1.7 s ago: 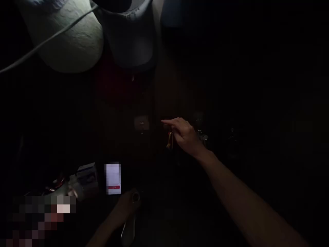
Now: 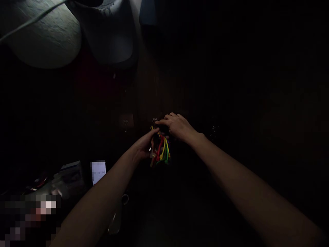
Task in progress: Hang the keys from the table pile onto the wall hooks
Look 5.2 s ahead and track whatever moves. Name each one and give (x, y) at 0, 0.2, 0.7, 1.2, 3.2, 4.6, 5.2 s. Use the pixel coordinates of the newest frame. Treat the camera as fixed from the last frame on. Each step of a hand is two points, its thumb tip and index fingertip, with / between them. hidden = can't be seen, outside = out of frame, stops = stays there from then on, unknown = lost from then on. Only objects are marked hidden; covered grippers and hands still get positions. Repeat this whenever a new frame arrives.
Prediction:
key bunch with colourful cords: (161, 149) (156, 143) (153, 183) (147, 202) stops
bunch of silver keys: (182, 135) (182, 135) (182, 135) (187, 134) (184, 201) (184, 201) (169, 204)
black key fob with metal clip: (214, 132) (214, 132) (214, 132) (214, 132) (214, 132) (201, 169) hidden
left hand: (160, 129)/(165, 136) (159, 139)/(160, 142) (161, 178)/(159, 177) (190, 134)/(181, 131) (195, 168)/(192, 161) (212, 174)/(212, 173) (131, 211)/(132, 194)
right hand: (167, 126)/(156, 124) (168, 125)/(156, 124) (182, 124)/(168, 117) (195, 139)/(185, 130) (229, 143)/(224, 130) (228, 134)/(216, 123) (175, 207)/(170, 191)

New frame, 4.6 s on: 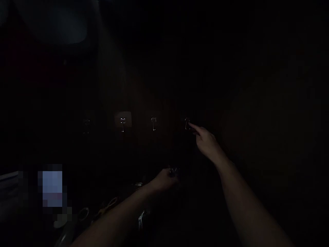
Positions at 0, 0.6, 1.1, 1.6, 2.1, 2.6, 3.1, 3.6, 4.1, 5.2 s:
keychain with grey fob and mouse-shaped charm: (68, 230) (68, 230) (68, 230) (68, 230) (68, 230) (49, 246) (54, 245) (58, 243) stops
key bunch with colourful cords: (104, 209) (104, 209) (88, 219) (102, 220) (109, 219) (109, 215) stops
bunch of silver keys: (142, 218) (129, 217) (83, 246) (87, 224) (101, 216) (97, 220) stops
black key fob with metal clip: (173, 172) hidden hidden (124, 224) (125, 225) (122, 231) (126, 225) stops
left hand: (181, 178)/(181, 177) (83, 230)/(90, 208) (73, 233)/(82, 214) (70, 242)/(81, 224) (79, 238)/(86, 235) (28, 240)/outside (16, 228)/(46, 237) (43, 222)/(44, 203) (39, 223)/(43, 201) outside
right hand: (197, 136)/(187, 124) (139, 219)/(137, 199) (90, 236)/(90, 214) (127, 205)/(127, 209) (120, 212)/(120, 223) (123, 218)/(122, 242) (136, 200)/(128, 218) (144, 192)/(148, 187) (141, 192)/(145, 188) (127, 205)/(132, 200)

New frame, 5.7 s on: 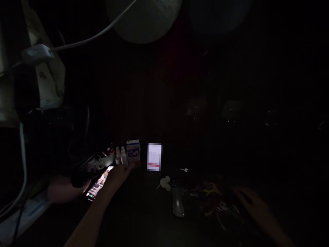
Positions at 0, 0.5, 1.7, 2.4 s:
left hand: (132, 166)/(128, 174) (130, 169)/(128, 175) (135, 183)/(129, 192) (178, 191)/(173, 187)

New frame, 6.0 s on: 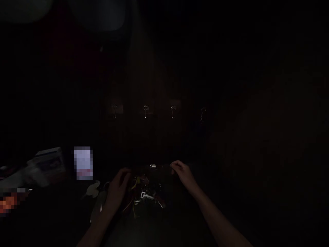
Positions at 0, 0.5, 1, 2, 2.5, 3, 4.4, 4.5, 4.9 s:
key bunch with colourful cords: (134, 189) (130, 192) (129, 192) (118, 185) stops
black key fob with metal clip: (148, 196) (149, 195) (147, 196) (154, 196) (192, 183) (196, 187) (162, 189) (162, 189) (157, 187)
key ring with red tag: (160, 203) (159, 203) (162, 199) (165, 193) stops
left hand: (129, 173)/(131, 171) (142, 194)/(146, 180) (132, 186)/(139, 179) (149, 197)/(155, 188) (151, 197)/(154, 193) (146, 189)/(147, 185) (156, 199)/(163, 192) (155, 198)/(162, 193) (155, 185)/(153, 186)
right hand: (171, 163)/(172, 168) (156, 186)/(151, 178) (170, 182)/(164, 178) (176, 178)/(169, 172) (189, 189)/(182, 172) (202, 172)/(198, 168) (159, 184)/(162, 186) (159, 186)/(161, 187) (161, 182)/(157, 183)

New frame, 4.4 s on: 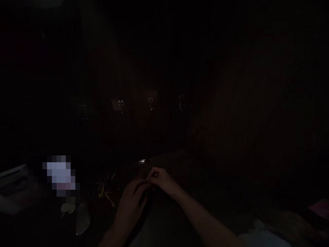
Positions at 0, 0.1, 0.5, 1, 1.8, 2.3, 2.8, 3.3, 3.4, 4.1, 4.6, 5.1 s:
black key fob with metal clip: (150, 183) (150, 183) (144, 182) (141, 185) (184, 131) (186, 116) (183, 118) (181, 114) stops
left hand: (144, 194)/(151, 185) (144, 193)/(149, 187) (140, 181)/(140, 182) (135, 178)/(136, 181) (126, 179)/(128, 178) (125, 179)/(128, 177) (125, 179)/(128, 177) (125, 179)/(128, 177) (126, 179)/(128, 178) (125, 182)/(127, 178) (133, 190)/(137, 180) (139, 189)/(145, 182)
right hand: (146, 179)/(149, 180) (145, 180)/(148, 181) (146, 176)/(143, 178) (141, 182)/(143, 184) (184, 126)/(184, 128) (185, 110)/(186, 112) (181, 113)/(182, 117) (179, 132)/(179, 132) (179, 136)/(178, 136) (165, 169)/(163, 168) (164, 173)/(159, 169) (159, 181)/(154, 178)

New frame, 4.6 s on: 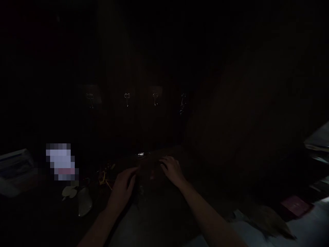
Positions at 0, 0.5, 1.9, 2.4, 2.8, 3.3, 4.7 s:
key ring with red tag: (152, 175) (150, 178) (158, 170) (159, 168) (160, 169) (187, 133) (178, 123)
left hand: (135, 177)/(139, 169) (140, 177)/(145, 171) (157, 172)/(158, 169) (157, 175)/(157, 174) (153, 171)/(157, 169) (147, 167)/(147, 166) (138, 164)/(137, 161)
right hand: (162, 165)/(158, 161) (158, 172)/(154, 169) (161, 160)/(160, 160) (162, 159)/(162, 160) (171, 144)/(170, 145) (186, 123)/(185, 124) (190, 123)/(188, 118)

